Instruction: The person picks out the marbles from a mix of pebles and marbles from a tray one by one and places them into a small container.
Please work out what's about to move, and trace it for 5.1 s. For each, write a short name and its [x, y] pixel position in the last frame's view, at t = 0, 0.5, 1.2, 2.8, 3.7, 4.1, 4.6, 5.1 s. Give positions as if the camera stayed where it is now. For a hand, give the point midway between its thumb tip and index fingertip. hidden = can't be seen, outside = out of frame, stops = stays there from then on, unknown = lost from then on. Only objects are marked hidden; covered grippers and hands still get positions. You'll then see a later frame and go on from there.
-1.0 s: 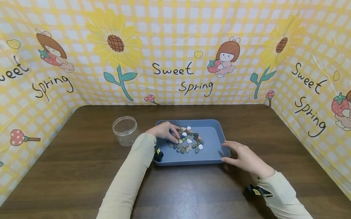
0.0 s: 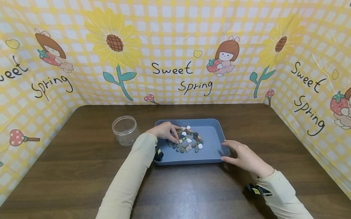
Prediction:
green glass marble: [179, 141] [179, 141] [182, 134] [180, 125] [170, 120] [164, 118] [157, 118] [146, 117]
left hand: [173, 141] [173, 141] [176, 135] [173, 126] [163, 121] [157, 119] [151, 119] [140, 118]

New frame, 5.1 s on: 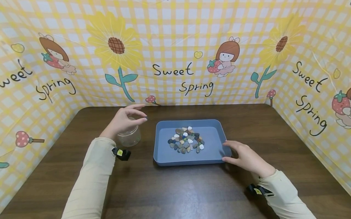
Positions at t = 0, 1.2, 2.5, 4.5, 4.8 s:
green glass marble: [147, 118] [131, 120] hidden hidden hidden
left hand: [141, 119] [125, 120] [128, 127] [168, 121] [171, 123]

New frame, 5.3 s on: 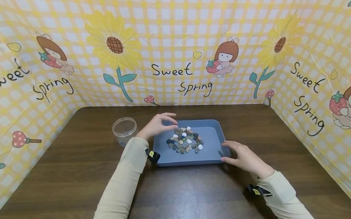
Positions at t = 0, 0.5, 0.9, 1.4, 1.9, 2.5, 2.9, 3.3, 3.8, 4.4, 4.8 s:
blue glass marble: [173, 141] [173, 141] [173, 141] [173, 141] [173, 141] [174, 140] [174, 140] [176, 138] [178, 133] [177, 130] [176, 128]
left hand: [171, 126] [172, 130] [171, 135] [169, 139] [168, 141] [168, 141] [168, 141] [169, 139] [171, 134] [171, 131] [169, 129]

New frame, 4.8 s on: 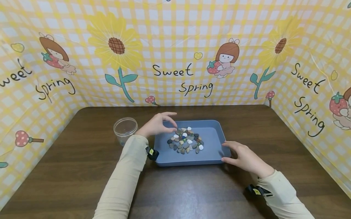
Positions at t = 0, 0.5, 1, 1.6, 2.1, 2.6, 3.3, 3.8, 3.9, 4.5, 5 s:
blue glass marble: [177, 128] [173, 127] [167, 126] [159, 125] [151, 124] [141, 122] [133, 122] hidden hidden hidden hidden
left hand: [170, 129] [167, 128] [161, 127] [153, 126] [145, 125] [135, 123] [127, 123] [127, 126] [127, 127] [131, 119] [149, 121]

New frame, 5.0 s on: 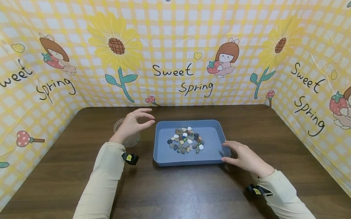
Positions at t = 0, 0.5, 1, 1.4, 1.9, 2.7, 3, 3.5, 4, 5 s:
left hand: [149, 121] [165, 124] [175, 124] [179, 125] [182, 129] [181, 136] stops

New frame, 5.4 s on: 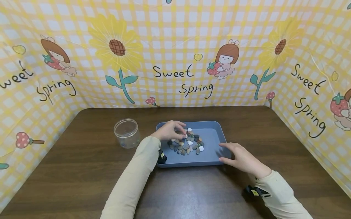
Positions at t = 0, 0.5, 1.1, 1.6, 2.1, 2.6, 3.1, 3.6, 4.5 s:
yellow glass marble: [186, 136] [186, 133] [184, 130] [181, 128] [179, 126] [175, 123] [169, 121] [162, 118] [145, 117]
left hand: [179, 136] [179, 134] [177, 131] [174, 129] [172, 127] [169, 124] [163, 121] [156, 120] [139, 118]

